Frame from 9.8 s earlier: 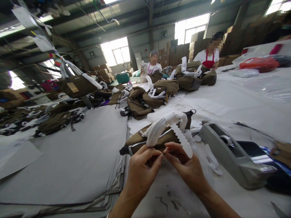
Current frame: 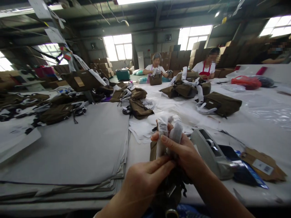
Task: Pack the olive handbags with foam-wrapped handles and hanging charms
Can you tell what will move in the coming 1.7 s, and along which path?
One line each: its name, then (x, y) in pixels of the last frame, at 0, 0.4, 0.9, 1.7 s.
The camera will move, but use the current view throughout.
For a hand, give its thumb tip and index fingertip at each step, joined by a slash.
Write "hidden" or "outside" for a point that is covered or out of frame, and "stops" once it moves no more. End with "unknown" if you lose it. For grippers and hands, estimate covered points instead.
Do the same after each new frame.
olive handbag with foam-wrapped handles and cord charm: (167, 179) (158, 176) (154, 162) (164, 159)
left hand: (166, 172)/(175, 164) (156, 172)/(162, 174) (147, 164)/(149, 169) (150, 151)/(153, 152)
right hand: (161, 136)/(157, 133) (163, 136)/(158, 126) (164, 135)/(158, 123) (185, 138)/(173, 126)

